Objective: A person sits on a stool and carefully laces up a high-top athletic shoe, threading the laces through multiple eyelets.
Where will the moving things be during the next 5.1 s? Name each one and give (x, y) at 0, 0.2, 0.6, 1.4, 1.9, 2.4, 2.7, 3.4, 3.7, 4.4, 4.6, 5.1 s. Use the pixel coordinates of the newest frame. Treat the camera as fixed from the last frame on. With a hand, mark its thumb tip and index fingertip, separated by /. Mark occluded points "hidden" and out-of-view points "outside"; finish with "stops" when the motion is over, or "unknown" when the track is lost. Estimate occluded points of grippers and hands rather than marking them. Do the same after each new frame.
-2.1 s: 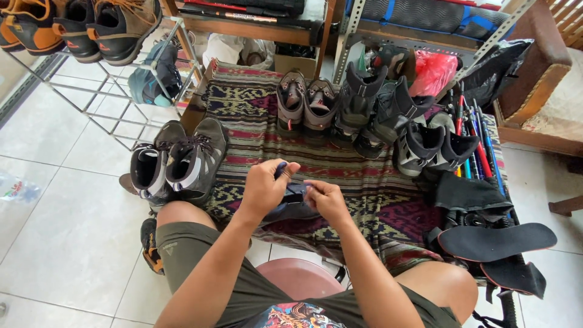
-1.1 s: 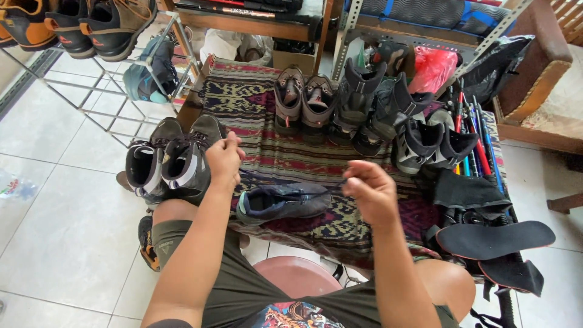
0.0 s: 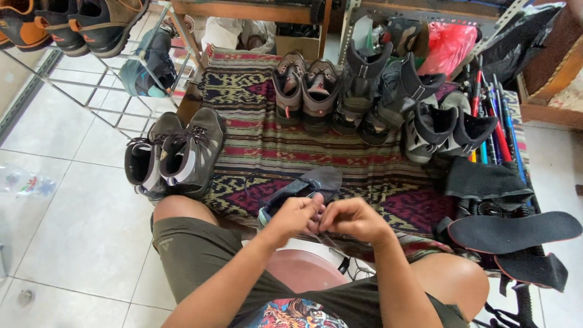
navy blue athletic shoe: (301, 190) (301, 190) (301, 190) (312, 194) (313, 194) (311, 195) (306, 197) (302, 202) (305, 197) (308, 203) (305, 206) (314, 204)
navy shoelace: (321, 211) (326, 210) (323, 209) (312, 198) (313, 197) (308, 195) (307, 195) (310, 182) (322, 181) (343, 192) (310, 194) (325, 191)
left hand: (321, 194)/(325, 213) (324, 209)/(328, 216) (331, 231)/(328, 233) (302, 192)/(308, 191) (309, 200)/(314, 195) (302, 193)/(304, 194) (302, 189)/(305, 191) (309, 179)/(312, 185) (312, 206)/(303, 188) (287, 197)/(295, 190) (290, 198)/(298, 189) (321, 193)/(314, 192)
right hand: (327, 231)/(322, 228) (328, 238)/(324, 236) (324, 205)/(326, 199) (319, 204)/(317, 209) (319, 202)/(315, 208) (315, 199)/(314, 193) (311, 197)/(310, 201) (314, 192)/(314, 192) (327, 172)/(324, 177) (385, 196)/(401, 184) (317, 197)/(320, 189) (334, 188)/(335, 179)

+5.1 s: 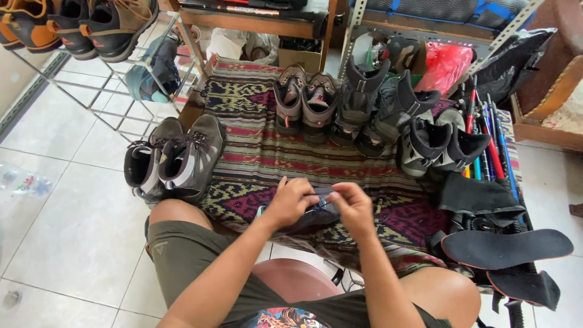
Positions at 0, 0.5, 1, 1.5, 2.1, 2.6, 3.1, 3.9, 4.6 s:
navy shoelace: (322, 198) (322, 193) (328, 186) (317, 199) (312, 197) (312, 198) (311, 198) (305, 199) (304, 199)
left hand: (319, 200)/(312, 198) (314, 191)/(312, 192) (305, 186)/(304, 187) (304, 202)/(301, 192) (303, 207)/(303, 198) (306, 207)/(307, 202) (305, 209)/(306, 202) (303, 208)/(304, 201) (301, 205)/(301, 200)
right hand: (331, 195)/(333, 187) (329, 193)/(333, 176) (353, 185)/(355, 178) (327, 196)/(325, 198) (319, 197)/(319, 199) (318, 199)/(318, 201) (316, 199)/(319, 201) (310, 200)/(311, 205) (314, 202)/(307, 200)

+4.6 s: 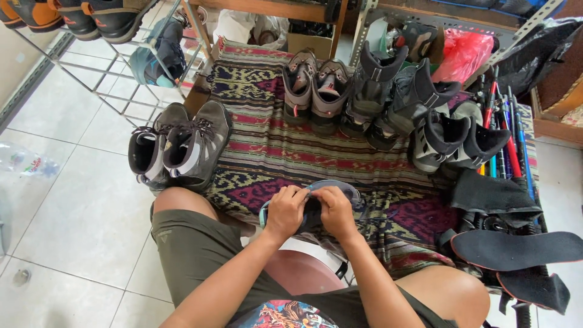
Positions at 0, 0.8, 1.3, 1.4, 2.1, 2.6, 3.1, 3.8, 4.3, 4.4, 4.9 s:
navy shoelace: (311, 193) (312, 192) (320, 185) (334, 185) (308, 186) (328, 191) (336, 200) (314, 190) stops
left hand: (307, 199)/(308, 194) (305, 192)/(306, 189) (302, 191)/(304, 187) (296, 191)/(299, 186) (294, 192)/(295, 186) (293, 193)/(294, 189) (329, 195)/(322, 188) (258, 161)/(246, 152) (319, 211)/(313, 189) (315, 214)/(311, 189) (321, 219)/(314, 193)
right hand: (320, 196)/(313, 194) (312, 197)/(317, 192) (331, 190)/(331, 189) (372, 183)/(365, 180) (314, 197)/(316, 193) (356, 199)/(359, 201) (351, 217)/(353, 221) (361, 207)/(358, 209) (331, 202)/(329, 197) (327, 202)/(325, 198) (322, 201)/(319, 199)

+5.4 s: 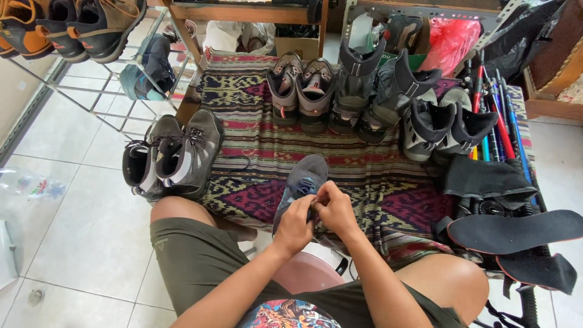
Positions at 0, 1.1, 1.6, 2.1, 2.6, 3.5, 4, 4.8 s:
navy blue athletic shoe: (301, 192) (310, 193) (315, 199) (318, 200) (315, 200) (314, 196) (319, 195) (312, 201)
navy shoelace: (310, 191) (312, 182) (328, 187) (408, 192) (323, 193) (329, 189) (328, 188) (342, 167)
left hand: (312, 219)/(315, 196) (308, 180)/(311, 176) (327, 207)/(321, 192) (324, 207)/(322, 192) (320, 211)/(313, 187) (301, 190)/(301, 186) (311, 184)/(316, 182) (293, 159)/(293, 160)
right hand: (315, 204)/(317, 198) (316, 189)/(313, 180) (338, 180)/(338, 181) (477, 184)/(487, 184) (331, 197)/(331, 198) (345, 191)/(344, 196) (337, 194)/(336, 190) (383, 171)/(388, 165)

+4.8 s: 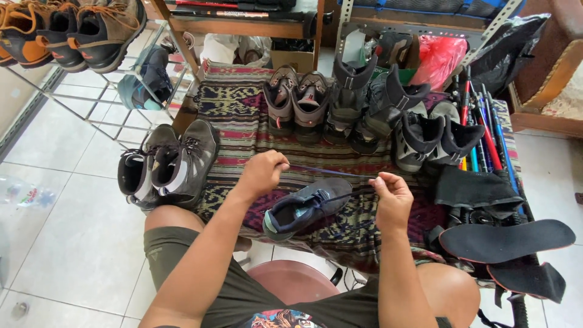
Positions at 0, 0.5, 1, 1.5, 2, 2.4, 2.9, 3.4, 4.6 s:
navy shoelace: (337, 175) (329, 187) (314, 196) (311, 196) (308, 196) (308, 198) (303, 200) (330, 191) (320, 195)
left hand: (289, 167)/(289, 168) (317, 186)/(314, 188) (314, 202)/(318, 182) (295, 207)/(299, 199) (295, 213)/(301, 207) (297, 208)/(303, 199) (294, 206)/(301, 198) (289, 202)/(296, 195) (287, 201)/(294, 194)
right hand: (377, 179)/(382, 173) (341, 191)/(341, 186) (317, 201)/(316, 196) (318, 195)/(317, 195) (315, 200)/(315, 206) (311, 203)/(311, 193) (303, 204)/(305, 205) (373, 187)/(375, 188) (338, 197)/(339, 196)

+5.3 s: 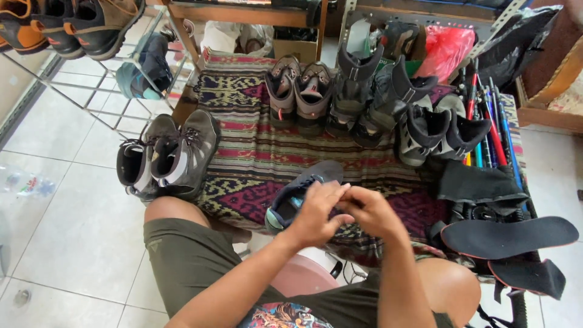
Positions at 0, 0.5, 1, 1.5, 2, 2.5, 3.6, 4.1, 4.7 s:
navy blue athletic shoe: (299, 195) (310, 192) (309, 195) (310, 194) (309, 193) (311, 192) (311, 198) (306, 203) (307, 202)
navy shoelace: (314, 182) (349, 193) (315, 189) (311, 189) (311, 188) (310, 189) (310, 194) (266, 179) (295, 191)
left hand: (350, 217)/(347, 189) (320, 207)/(314, 194) (302, 207)/(301, 183) (301, 208)/(295, 181) (302, 209)/(300, 185) (307, 212)/(303, 194) (304, 204)/(304, 207) (218, 161)/(219, 157) (284, 180)/(283, 186)
right hand: (347, 203)/(341, 201) (413, 191)/(411, 197) (326, 199)/(325, 189) (316, 198)/(315, 198) (309, 199)/(310, 202) (308, 202)/(307, 202) (313, 208)/(311, 202) (309, 222)/(311, 203) (309, 224)/(315, 204)

